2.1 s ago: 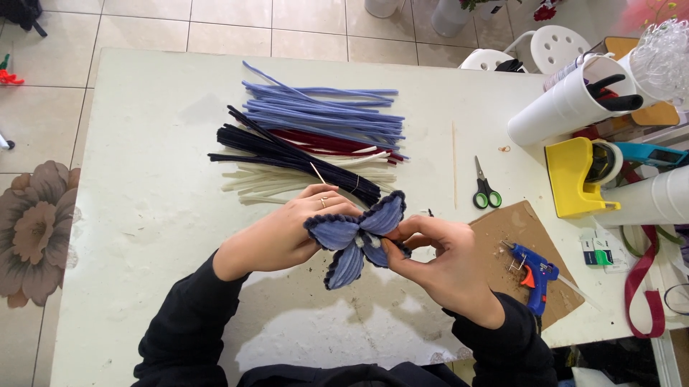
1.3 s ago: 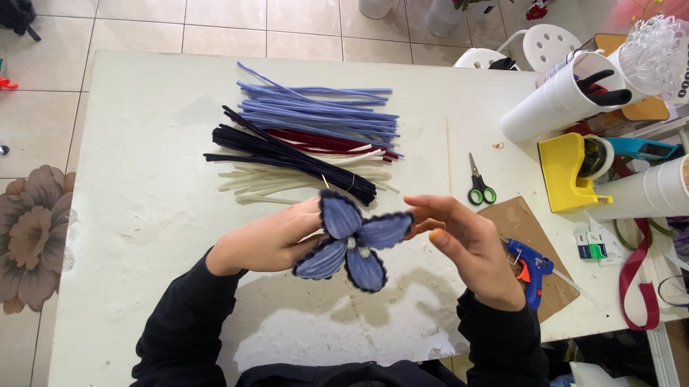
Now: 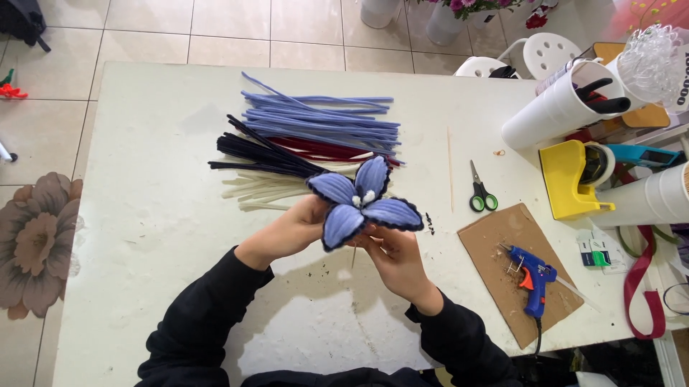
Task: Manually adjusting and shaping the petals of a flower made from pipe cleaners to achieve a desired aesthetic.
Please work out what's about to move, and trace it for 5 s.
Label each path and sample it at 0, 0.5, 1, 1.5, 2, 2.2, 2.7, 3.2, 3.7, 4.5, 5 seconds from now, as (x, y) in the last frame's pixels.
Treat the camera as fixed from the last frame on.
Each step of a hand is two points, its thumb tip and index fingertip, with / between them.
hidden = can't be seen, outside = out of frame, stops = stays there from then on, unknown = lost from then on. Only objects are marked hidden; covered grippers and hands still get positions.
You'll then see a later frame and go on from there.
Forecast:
blue pipe cleaner flower: (361, 203) (356, 218) (358, 217) (357, 187) (353, 220) (347, 214) (337, 217) (339, 227) (342, 227) stops
left hand: (350, 227)/(364, 213) (356, 241)/(353, 245) (354, 238)/(356, 233) (350, 212)/(357, 195) (344, 224)/(354, 203) (340, 220)/(345, 191) (327, 220)/(338, 191) (319, 228)/(335, 204) (329, 226)/(330, 206) (317, 226)/(335, 209) (323, 223)/(340, 212)
right hand: (358, 236)/(354, 232) (343, 257)/(336, 258) (338, 257)/(337, 254) (383, 263)/(375, 243) (410, 241)/(406, 233) (368, 275)/(371, 260) (368, 261)/(373, 267) (395, 243)/(383, 250) (408, 232)/(393, 232) (384, 240)/(382, 253) (383, 245)/(379, 257)

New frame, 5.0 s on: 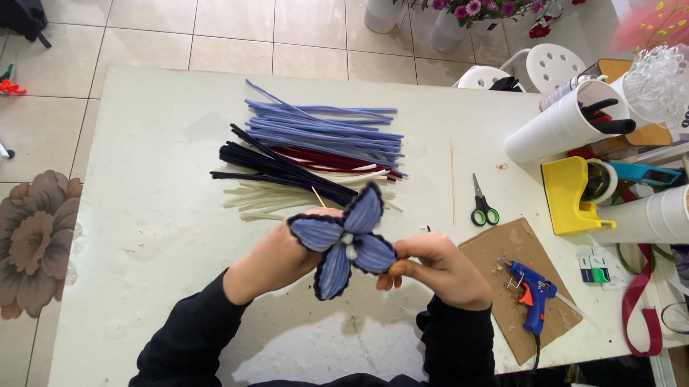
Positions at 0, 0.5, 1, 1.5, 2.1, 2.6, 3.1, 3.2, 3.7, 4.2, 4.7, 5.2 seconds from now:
blue pipe cleaner flower: (348, 240) (334, 229) (346, 233) (339, 236) (359, 248) (358, 245) (341, 252) (340, 247) (344, 235) (338, 228) (349, 233) (348, 236)
left hand: (327, 240)/(345, 229) (319, 228)/(325, 209) (329, 242)/(336, 216) (326, 234)/(327, 218) (343, 237)/(352, 231) (346, 238)/(353, 231) (327, 243)/(340, 229) (326, 243)/(334, 230) (345, 241)/(335, 230) (341, 231)/(324, 226) (335, 231)/(338, 224) (338, 237)/(339, 217)
right hand: (388, 266)/(384, 277) (356, 294)/(368, 281) (370, 277)/(371, 266) (385, 281)/(397, 220) (381, 244)/(373, 239) (374, 246)/(375, 235) (424, 236)/(405, 227) (417, 249)/(399, 238) (387, 267)/(382, 266) (396, 253)/(388, 245) (374, 259)/(374, 225) (366, 269)/(380, 221)

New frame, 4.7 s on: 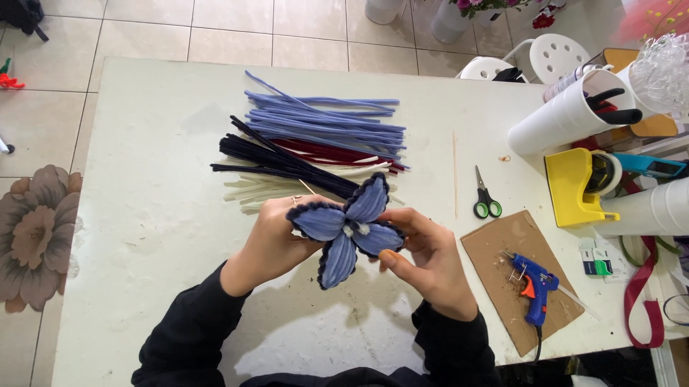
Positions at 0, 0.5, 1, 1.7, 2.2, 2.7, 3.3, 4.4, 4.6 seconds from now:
blue pipe cleaner flower: (351, 228) (350, 231) (356, 234) (346, 246) (346, 236) (340, 228) (339, 238) (341, 249) (344, 233)
left hand: (337, 225)/(340, 219) (340, 232)/(341, 212) (342, 227)/(348, 215) (338, 239)/(351, 227) (333, 236)/(332, 229) (327, 229)/(327, 215) (338, 222)/(328, 217) (336, 240)/(335, 226) (335, 230)/(329, 220)
right hand: (375, 254)/(376, 219) (368, 264)/(382, 216) (366, 251)/(369, 222) (441, 224)/(408, 217) (381, 277)/(381, 276) (399, 268)/(387, 247) (371, 292)/(367, 267) (385, 258)/(381, 241) (383, 262)/(378, 249)

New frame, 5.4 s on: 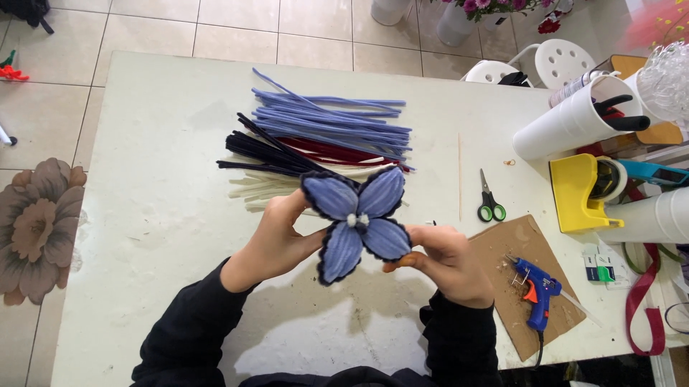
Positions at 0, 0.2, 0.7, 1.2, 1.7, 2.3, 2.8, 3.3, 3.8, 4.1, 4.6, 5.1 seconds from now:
blue pipe cleaner flower: (356, 220) (349, 226) (353, 226) (354, 235) (351, 215) (349, 235) (364, 238) (378, 235) (364, 253) (361, 252) (378, 258) (370, 258)
left hand: (347, 225)/(345, 202) (340, 220)/(339, 197) (346, 225)/(339, 217) (341, 218)/(333, 217) (335, 210)/(327, 198) (342, 216)/(342, 216) (361, 240)/(353, 222) (308, 229)/(318, 181) (348, 249)/(339, 221) (345, 246)/(317, 203) (302, 221)/(311, 194) (333, 256)/(356, 221)
right hand: (394, 262)/(391, 264) (403, 268)/(390, 262) (374, 277)/(369, 277) (400, 268)/(397, 261) (348, 276)/(347, 272) (386, 269)/(384, 250) (365, 250)/(368, 231) (382, 232)/(390, 230) (395, 254)/(371, 229) (393, 252)/(378, 229) (402, 253)/(373, 230) (365, 249)/(362, 230)

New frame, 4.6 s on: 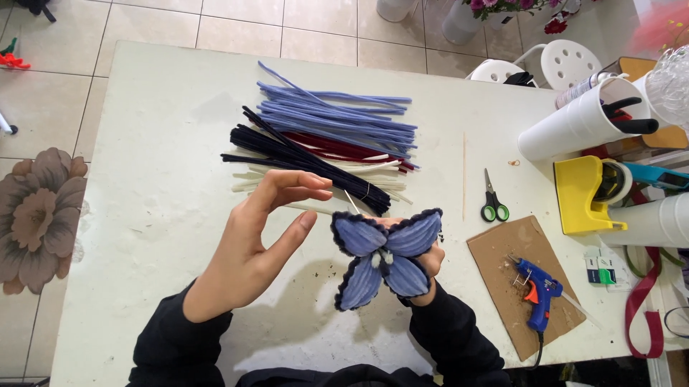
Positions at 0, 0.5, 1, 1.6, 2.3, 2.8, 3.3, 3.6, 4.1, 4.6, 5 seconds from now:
blue pipe cleaner flower: (382, 255) (375, 254) (376, 259) (365, 255) (377, 240) (368, 237) (369, 239) (367, 238) (371, 245) (368, 250) (371, 254)
left hand: (311, 215)/(320, 188) (339, 251)/(363, 216) (353, 279)/(379, 212) (348, 265)/(369, 251) (364, 259)/(375, 240) (342, 239)/(350, 233) (348, 245)/(349, 237) (347, 245)/(348, 239) (345, 241)/(343, 244) (351, 247)/(362, 236) (354, 248)/(366, 237)
right hand: (406, 250)/(378, 227) (369, 245)/(367, 226) (374, 255)/(370, 239) (361, 254)/(364, 241) (353, 262)/(367, 244) (395, 291)/(402, 260) (370, 253)/(374, 251) (370, 256)/(378, 249) (389, 250)/(392, 249) (369, 271)/(370, 263) (392, 261)/(396, 256)

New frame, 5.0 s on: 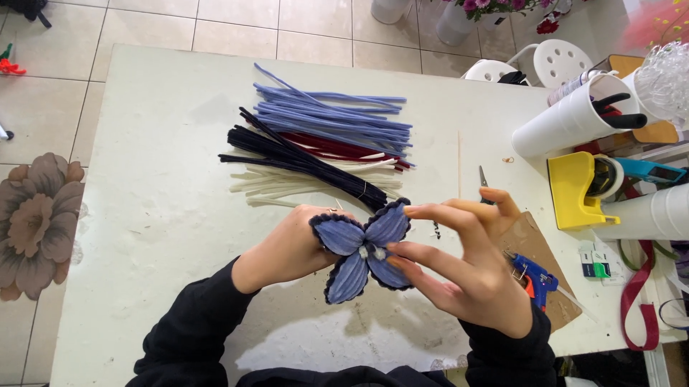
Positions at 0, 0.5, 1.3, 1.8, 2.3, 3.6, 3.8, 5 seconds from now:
blue pipe cleaner flower: (367, 249) (366, 249) (372, 236) (387, 253) (375, 236) (368, 236) (364, 239) (353, 257)
left hand: (351, 244)/(362, 234) (350, 244)/(360, 234) (360, 244)/(356, 236) (322, 264)/(337, 206) (359, 249)/(368, 221) (347, 239)/(348, 223) (345, 239)/(347, 225) (346, 248)/(353, 235)
right hand: (388, 255)/(391, 249) (390, 256)/(389, 251) (377, 249)/(372, 247) (386, 259)/(380, 246) (383, 241)/(366, 244) (369, 266)/(371, 249) (416, 289)/(423, 256) (422, 267)/(401, 254)

